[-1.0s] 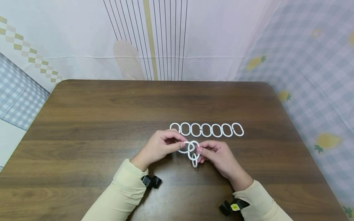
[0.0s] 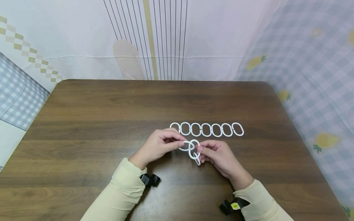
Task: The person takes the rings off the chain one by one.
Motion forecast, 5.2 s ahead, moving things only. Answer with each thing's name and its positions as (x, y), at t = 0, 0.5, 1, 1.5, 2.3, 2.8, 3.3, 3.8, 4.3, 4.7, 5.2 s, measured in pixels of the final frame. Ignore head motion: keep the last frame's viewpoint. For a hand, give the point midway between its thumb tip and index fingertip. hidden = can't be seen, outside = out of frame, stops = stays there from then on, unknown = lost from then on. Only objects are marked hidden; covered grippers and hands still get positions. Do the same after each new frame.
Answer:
white plastic oval ring: (186, 146) (180, 137) (173, 133) (165, 127) stops
left hand: (186, 143) (179, 135) (172, 129) (163, 125) (161, 128) (161, 128) (162, 128) (162, 128) (164, 127) (176, 135) (189, 147)

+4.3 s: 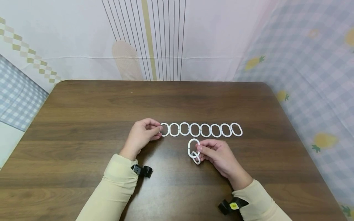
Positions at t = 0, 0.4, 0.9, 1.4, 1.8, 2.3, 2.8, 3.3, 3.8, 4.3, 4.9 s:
white plastic oval ring: (196, 158) (196, 158) (196, 158) (193, 158) (192, 159) (191, 156) (186, 150) (183, 147) (182, 146) (181, 144) (172, 135)
left hand: (163, 128) (176, 135) (188, 147) (192, 153) (191, 154) (188, 153) (185, 148) (181, 144) (180, 143) (179, 142) (169, 133)

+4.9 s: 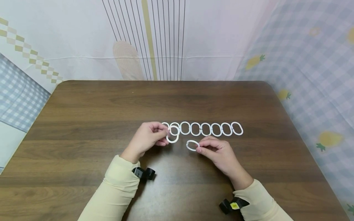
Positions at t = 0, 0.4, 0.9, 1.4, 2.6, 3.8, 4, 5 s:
white plastic oval ring: (173, 134) (162, 129) (157, 128) (153, 129) stops
left hand: (170, 133) (160, 128) (154, 127) (151, 127) (149, 128) (149, 129) (149, 129) (168, 138)

